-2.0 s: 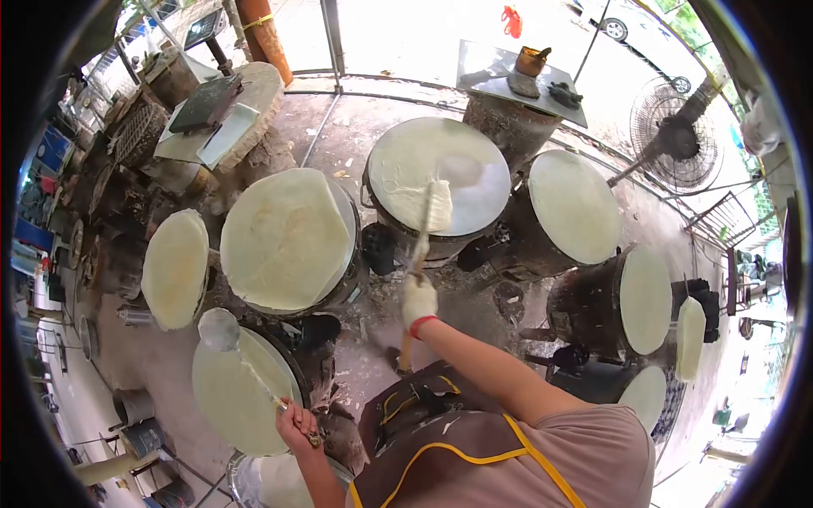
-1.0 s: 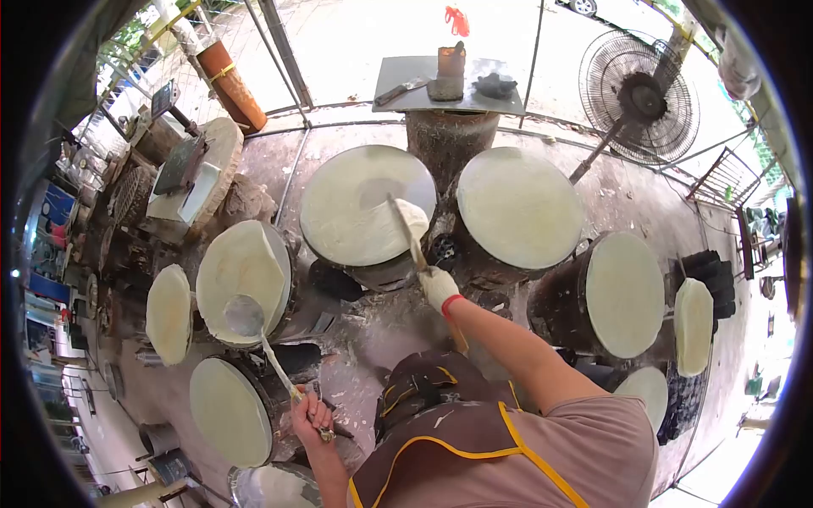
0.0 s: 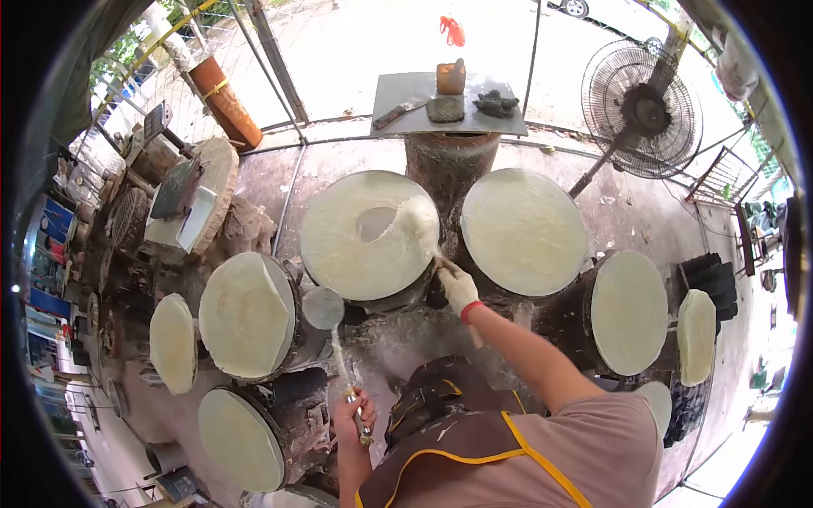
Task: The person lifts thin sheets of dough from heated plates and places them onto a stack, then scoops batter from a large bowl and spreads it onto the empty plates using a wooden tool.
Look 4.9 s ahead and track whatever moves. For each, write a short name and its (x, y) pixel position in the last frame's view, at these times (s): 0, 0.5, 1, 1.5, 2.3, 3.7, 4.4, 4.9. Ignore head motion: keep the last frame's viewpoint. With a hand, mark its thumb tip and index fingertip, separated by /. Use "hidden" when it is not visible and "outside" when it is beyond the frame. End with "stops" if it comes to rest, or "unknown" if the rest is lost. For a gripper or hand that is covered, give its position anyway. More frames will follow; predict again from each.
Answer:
long-handled metal ladle: (338, 349) (363, 335) (361, 320) (341, 285) (236, 451) outside outside outside
wooden batter spreader: (445, 269) (403, 239) (402, 237) (405, 267) (248, 249) (171, 381) (217, 468) outside
thin round dough sheet: (244, 315) (244, 315) (244, 315) (244, 315) (247, 319) (169, 346) stops
left hand: (356, 400)/(356, 390) (376, 384)/(378, 376) (383, 356)/(381, 355) (363, 318)/(364, 320) (257, 470)/(257, 470) outside outside outside
right hand: (436, 272)/(435, 265) (419, 253)/(419, 248) (417, 248)/(412, 247) (422, 281)/(417, 277) (256, 265)/(270, 262) (169, 350)/(167, 348) (227, 461)/(227, 456) outside

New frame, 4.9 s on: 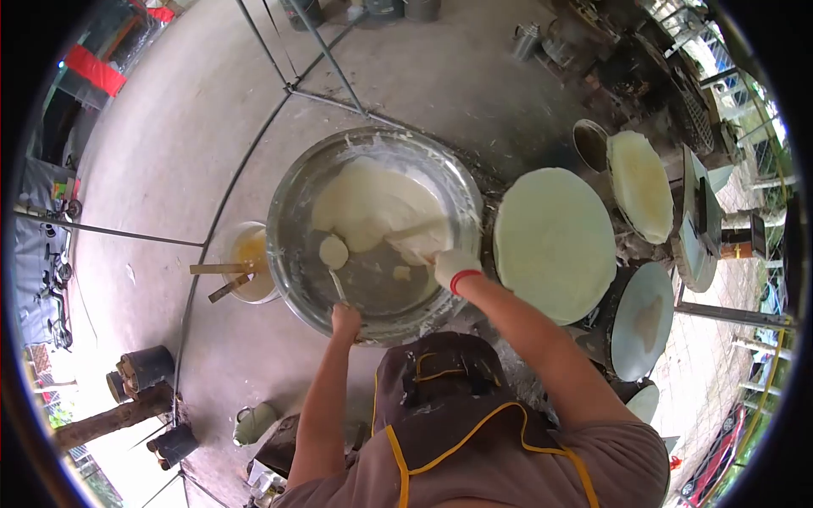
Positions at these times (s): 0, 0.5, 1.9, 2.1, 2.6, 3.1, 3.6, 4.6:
long-handled metal ladle: (338, 279) (348, 248) (616, 384) (656, 402) (681, 361) (668, 317) (670, 289) (654, 288)
wooden batter spreader: (419, 241) (388, 246) (619, 361) (632, 396) (649, 396) (651, 378) (657, 345) (661, 339)
left hand: (355, 307)/(352, 310) (359, 279)/(356, 281) (593, 410)/(587, 418) (646, 408)/(641, 411) (660, 380)/(660, 376) (650, 320)/(653, 314) (650, 290)/(656, 284) (626, 302)/(637, 293)
right hand: (434, 262)/(437, 262) (411, 264)/(413, 262) (612, 389)/(613, 373) (622, 417)/(629, 403) (636, 407)/(638, 402) (646, 382)/(643, 379) (648, 356)/(645, 354) (658, 353)/(654, 350)

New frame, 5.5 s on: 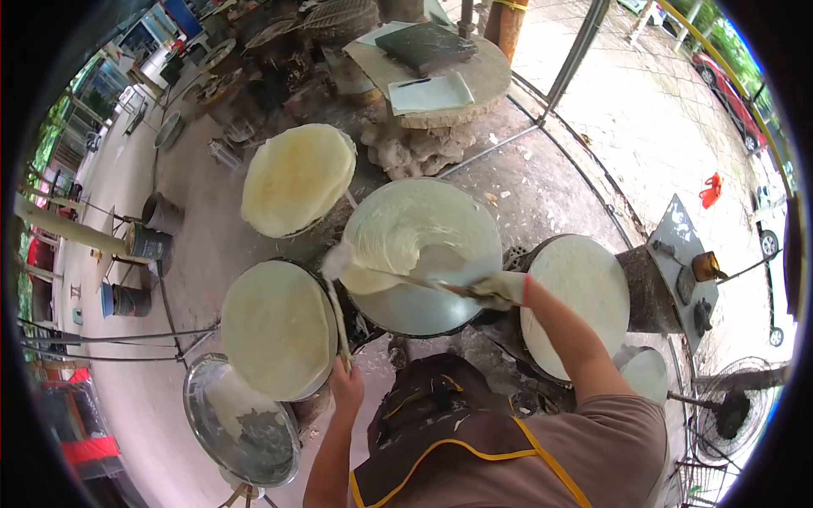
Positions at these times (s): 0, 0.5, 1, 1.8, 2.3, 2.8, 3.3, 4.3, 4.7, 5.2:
long-handled metal ladle: (338, 309) (380, 339) (380, 344) (218, 391) (231, 408) (313, 428) (374, 411) (386, 387) (384, 379) (405, 330)
wooden batter spreader: (438, 286) (458, 265) (458, 303) (351, 348) (411, 354) (443, 361) (477, 342) (474, 288) (483, 268) (444, 336)
left hand: (354, 367)/(346, 360) (386, 405)/(377, 393) (372, 405)/(365, 393) (241, 438)/(240, 426) (257, 456)/(255, 443) (336, 475)/(336, 460) (385, 468)/(386, 454) (380, 431)/(387, 424) (387, 415)/(387, 413) (418, 366)/(417, 365)
right hand: (474, 284)/(471, 292) (470, 271)/(466, 273) (477, 309)/(472, 309) (350, 357)/(357, 351) (396, 366)/(400, 363) (457, 374)/(459, 370) (486, 364)/(489, 357) (487, 307)/(486, 298) (486, 298)/(481, 291) (457, 356)/(451, 351)

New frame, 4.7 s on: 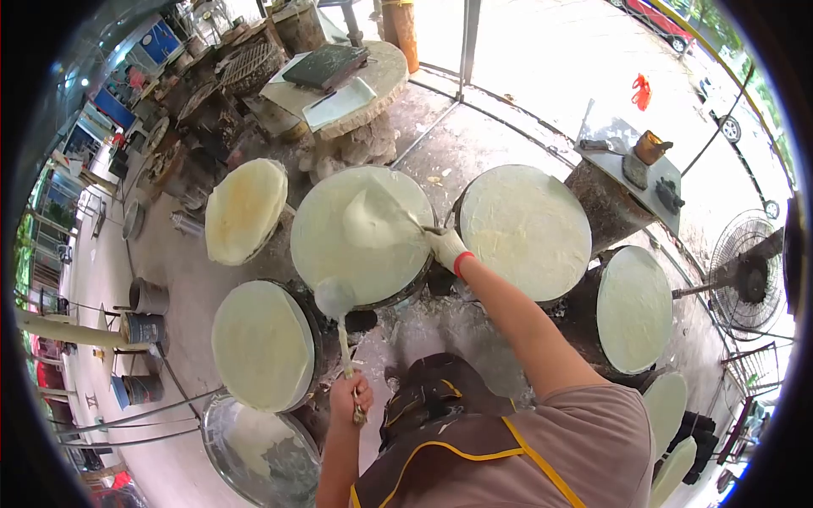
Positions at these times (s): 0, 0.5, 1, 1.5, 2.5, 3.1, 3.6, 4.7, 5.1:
long-handled metal ladle: (343, 338) (348, 287) (336, 323) (219, 434) (199, 428) (193, 385) (240, 339) (218, 354) (213, 371)
wooden batter spreader: (409, 218) (395, 291) (417, 282) (309, 295) (115, 201) (225, 240) (298, 308) (252, 343) (251, 348)
thin round dough sheet: (262, 345) (262, 345) (262, 345) (262, 345) (185, 201) (233, 215) stops
left hand: (356, 374)/(357, 372) (372, 318)/(371, 318) (344, 358)/(349, 359) (264, 469)/(259, 462) (221, 452)/(219, 447) (216, 416)/(214, 412) (264, 381)/(261, 377) (233, 396)/(220, 381) (229, 414)/(217, 398)
right hand: (421, 243)/(418, 241) (414, 306)/(409, 304) (424, 292)/(421, 283) (318, 315)/(323, 311) (152, 196)/(156, 186) (249, 237)/(247, 228) (309, 335)/(311, 319) (269, 360)/(274, 349) (262, 358)/(267, 351)

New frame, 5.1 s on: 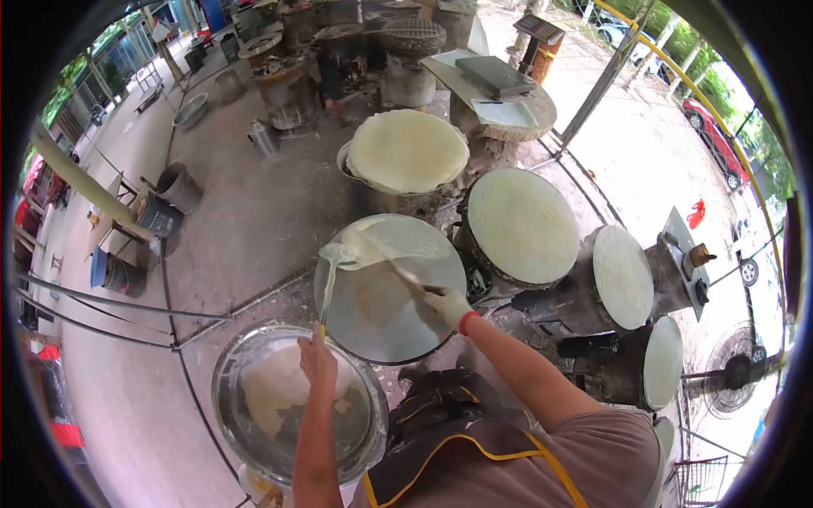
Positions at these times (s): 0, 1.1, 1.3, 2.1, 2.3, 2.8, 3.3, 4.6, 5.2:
long-handled metal ladle: (329, 288) (317, 359) (325, 366) (400, 369) (402, 374) (344, 434) (312, 488) (447, 422) (417, 423)
wooden batter spreader: (409, 279) (419, 271) (388, 283) (421, 299) (442, 264) (415, 375) (401, 389) (469, 362) (475, 303)
left hand: (323, 348)/(317, 323) (368, 393)/(362, 390) (381, 396)/(374, 395) (446, 419)/(430, 413) (443, 426)/(427, 419) (394, 480)/(387, 473) outside (486, 457)/(474, 444) (450, 460)/(442, 447)
right hand: (426, 293)/(423, 290) (431, 271)/(426, 272) (410, 282)/(410, 285) (442, 287)/(446, 289) (453, 276)/(452, 280) (428, 387)/(424, 390) (398, 399)/(401, 395) (491, 362)/(489, 357) (476, 320)/(470, 316)

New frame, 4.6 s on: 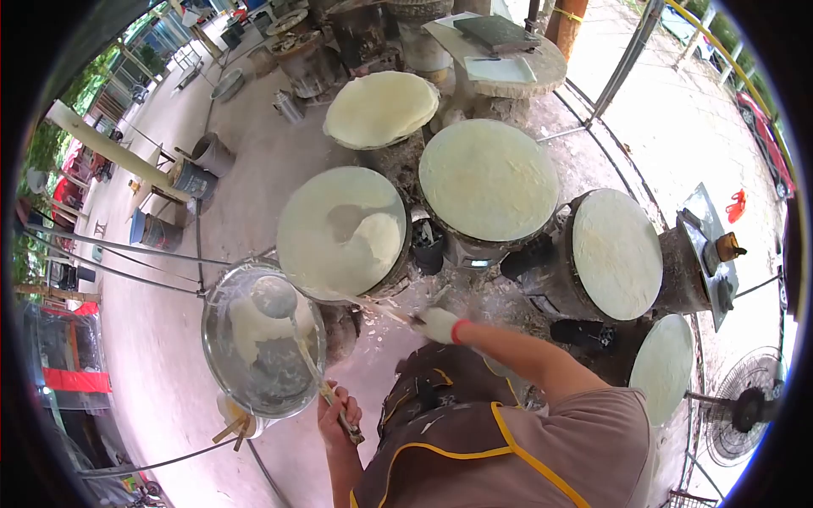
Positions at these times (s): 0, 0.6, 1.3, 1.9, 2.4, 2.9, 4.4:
long-handled metal ladle: (302, 348) (291, 346) (330, 337) (323, 279) (272, 311) (398, 369) (629, 476)
wooden batter spreader: (391, 312) (403, 252) (373, 241) (378, 279) (334, 306) (526, 378) hidden
thin round dough sheet: (630, 485) (630, 485) (630, 485) (630, 485) (630, 485) (630, 485) outside
left hand: (335, 400)/(331, 383) (312, 393)/(313, 378) (345, 374)/(346, 366) (353, 311)/(342, 306) (291, 352)/(294, 350) (386, 402)/(388, 401) (615, 482)/(613, 483)
right hand: (413, 317)/(419, 313) (398, 268)/(400, 265) (388, 247)/(388, 243) (395, 294)/(394, 297) (357, 315)/(358, 305) (509, 409)/(515, 399) unknown

